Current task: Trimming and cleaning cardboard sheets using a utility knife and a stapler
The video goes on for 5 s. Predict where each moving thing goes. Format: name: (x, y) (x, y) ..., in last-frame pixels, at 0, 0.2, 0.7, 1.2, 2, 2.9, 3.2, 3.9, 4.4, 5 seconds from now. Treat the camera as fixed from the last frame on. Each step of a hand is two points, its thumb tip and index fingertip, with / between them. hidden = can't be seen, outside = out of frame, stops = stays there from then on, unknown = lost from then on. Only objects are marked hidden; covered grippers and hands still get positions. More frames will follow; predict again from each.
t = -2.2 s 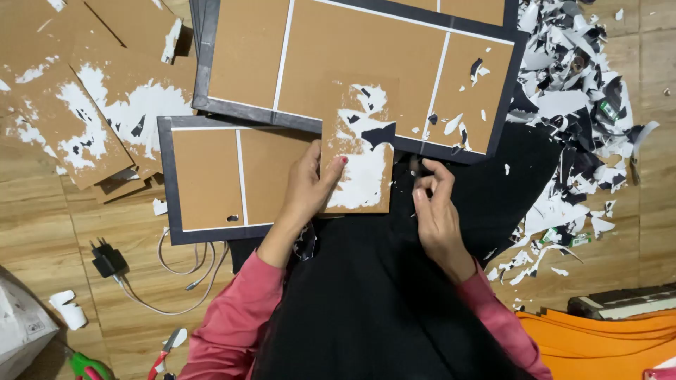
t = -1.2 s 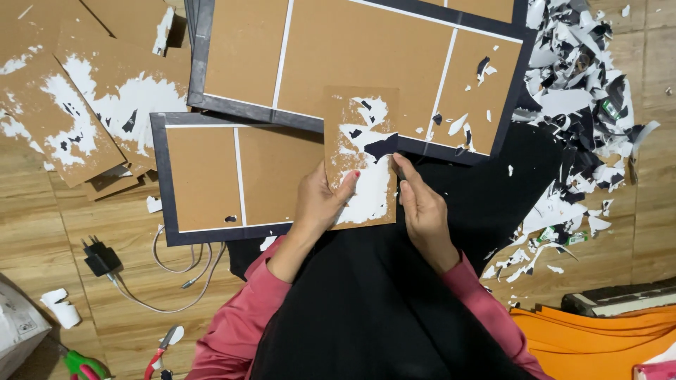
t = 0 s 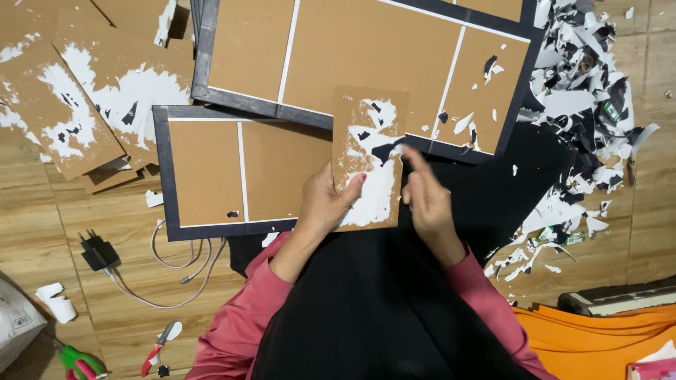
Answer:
small cardboard piece with white paper residue: (369, 158) (379, 179) (373, 174) (369, 173) (369, 170) (378, 187) (373, 177) (377, 188) (376, 178) (370, 184)
red utility knife: (410, 185) (449, 161) (417, 197) (415, 193) (428, 195) (507, 177) (418, 209) (535, 174) (414, 207) (450, 187)
left hand: (363, 175)/(352, 172) (372, 191)/(358, 186) (371, 191)/(360, 187) (366, 192)/(360, 186) (359, 190)/(348, 183) (366, 202)/(354, 200) (364, 196)/(355, 191) (365, 203)/(362, 199) (368, 199)/(355, 196) (361, 197)/(352, 193)
right hand: (418, 176)/(408, 147) (454, 156)/(449, 124) (413, 201)/(413, 168) (412, 196)/(404, 165) (428, 200)/(423, 167) (518, 170)/(529, 134) (412, 218)/(412, 182) (553, 155)/(571, 124) (409, 214)/(402, 182) (442, 200)/(446, 160)

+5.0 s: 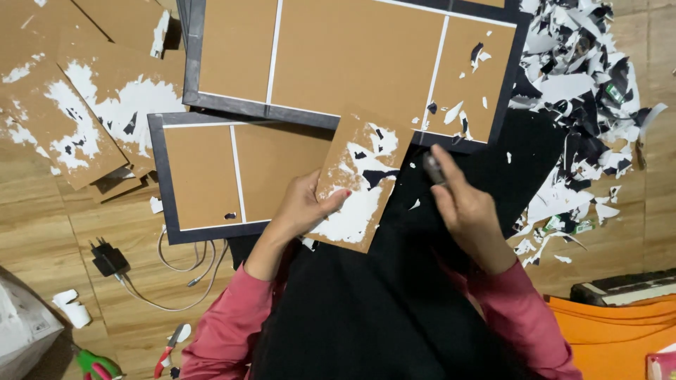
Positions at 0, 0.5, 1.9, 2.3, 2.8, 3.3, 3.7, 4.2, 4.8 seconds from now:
red utility knife: (439, 177) (400, 192) (455, 157) (408, 189) (415, 177) (414, 186) (419, 189) (408, 210) (539, 187)
left hand: (351, 192)/(342, 188) (355, 190)/(347, 186) (351, 201)/(340, 197) (349, 198)/(340, 192) (350, 201)/(342, 195) (349, 200)/(341, 197) (352, 197)/(344, 192) (355, 178)/(345, 176) (356, 167)/(346, 165)
right hand: (432, 192)/(433, 150) (398, 194)/(389, 165) (462, 143)/(431, 158) (403, 196)/(397, 160) (408, 183)/(398, 148) (411, 183)/(400, 155) (416, 200)/(409, 159) (400, 209)/(381, 184) (549, 160)/(561, 124)

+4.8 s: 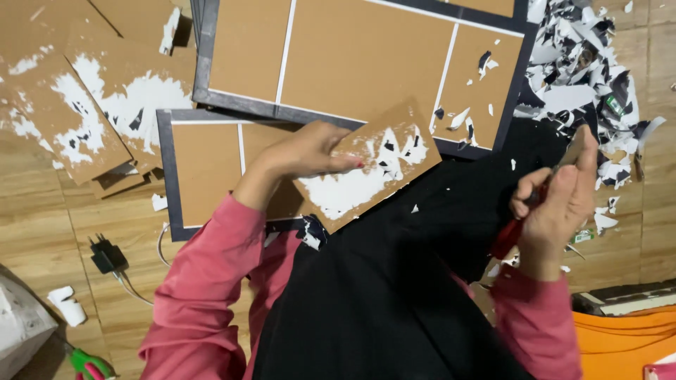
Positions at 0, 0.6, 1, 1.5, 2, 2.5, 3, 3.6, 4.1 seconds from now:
small cardboard piece with white paper residue: (368, 165) (364, 157) (366, 173) (369, 165) (352, 167) (350, 188) (354, 188) (353, 184) (352, 179)
red utility knife: (544, 190) (410, 197) (533, 170) (409, 195) (440, 200) (497, 199) (413, 209) (512, 172) (412, 199)
left hand: (362, 166)/(352, 164) (365, 167)/(342, 152) (361, 183)/(348, 167) (368, 172)/(354, 163) (344, 171)/(337, 162) (346, 189)/(344, 176) (348, 188)/(343, 182) stops
right hand: (554, 163)/(567, 128) (406, 205)/(396, 175) (489, 176)/(499, 135) (402, 198)/(395, 169) (437, 216)/(446, 176) (490, 178)/(506, 138) (408, 216)/(404, 179) (527, 158)/(540, 121) (409, 205)/(404, 180)

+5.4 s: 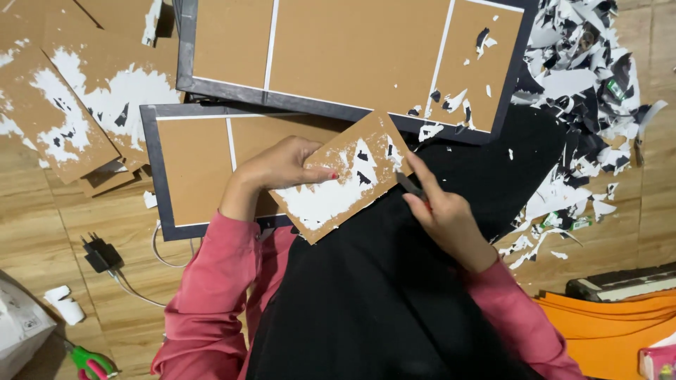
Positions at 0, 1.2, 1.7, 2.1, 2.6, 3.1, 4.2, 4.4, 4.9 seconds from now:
small cardboard piece with white paper residue: (342, 177) (377, 143) (385, 130) stops
red utility knife: (414, 190) (431, 206) (412, 186) (410, 186) (512, 154) (429, 186) (420, 175) (497, 105) (419, 180)
left hand: (335, 181)/(330, 175) (387, 93)/(381, 10) (402, 78)/(410, 28) (401, 78)/(412, 30) (404, 82)/(416, 34) (403, 87)/(420, 42) (403, 88)/(422, 45) stops
right hand: (401, 198)/(403, 152) (427, 198)/(420, 185) (412, 191)/(404, 160) (402, 180)/(388, 157) (513, 164)/(524, 120) (398, 188)/(377, 155) (393, 178)/(368, 152) (504, 105)/(514, 65) (409, 185)/(395, 153)

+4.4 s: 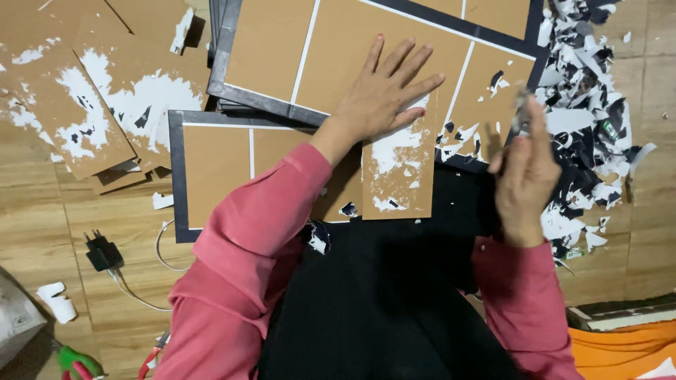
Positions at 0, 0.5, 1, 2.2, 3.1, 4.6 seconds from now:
red utility knife: (515, 137) (432, 200) (438, 192) (440, 185) (463, 144) (426, 183)
right hand: (523, 138)/(534, 103) (421, 204)/(410, 172) (431, 198)/(424, 160) (423, 185)/(391, 159) (462, 141)/(457, 109) (421, 190)/(410, 152)

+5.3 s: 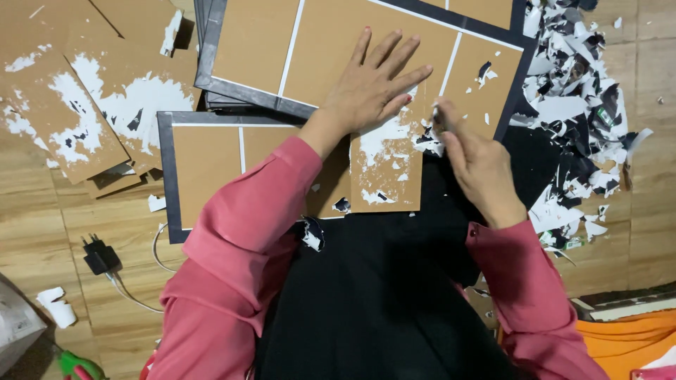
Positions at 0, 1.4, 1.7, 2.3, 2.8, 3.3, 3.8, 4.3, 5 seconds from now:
small cardboard piece with white paper residue: (387, 144) (366, 177) (358, 203) (377, 168) (377, 92) (381, 92) (385, 94) (392, 105) (396, 110)
red utility knife: (446, 132) (423, 242) (452, 246) (429, 220) (412, 190) (387, 175) (402, 153) (389, 151) (436, 156)
left hand: (412, 98)/(432, 67) (343, 200)/(336, 171) (327, 202)/(322, 158) (403, 156)/(389, 143) (361, 71)/(351, 25) (377, 71)/(379, 23) (367, 58)/(371, 24) (362, 86)/(348, 53) (365, 91)/(361, 57)
right hand: (448, 135)/(442, 100) (399, 239)/(397, 223) (467, 235)/(453, 204) (415, 214)/(411, 202) (416, 191)/(411, 166) (392, 179)/(381, 151) (405, 167)/(400, 130) (391, 165)/(387, 127) (435, 168)/(432, 128)

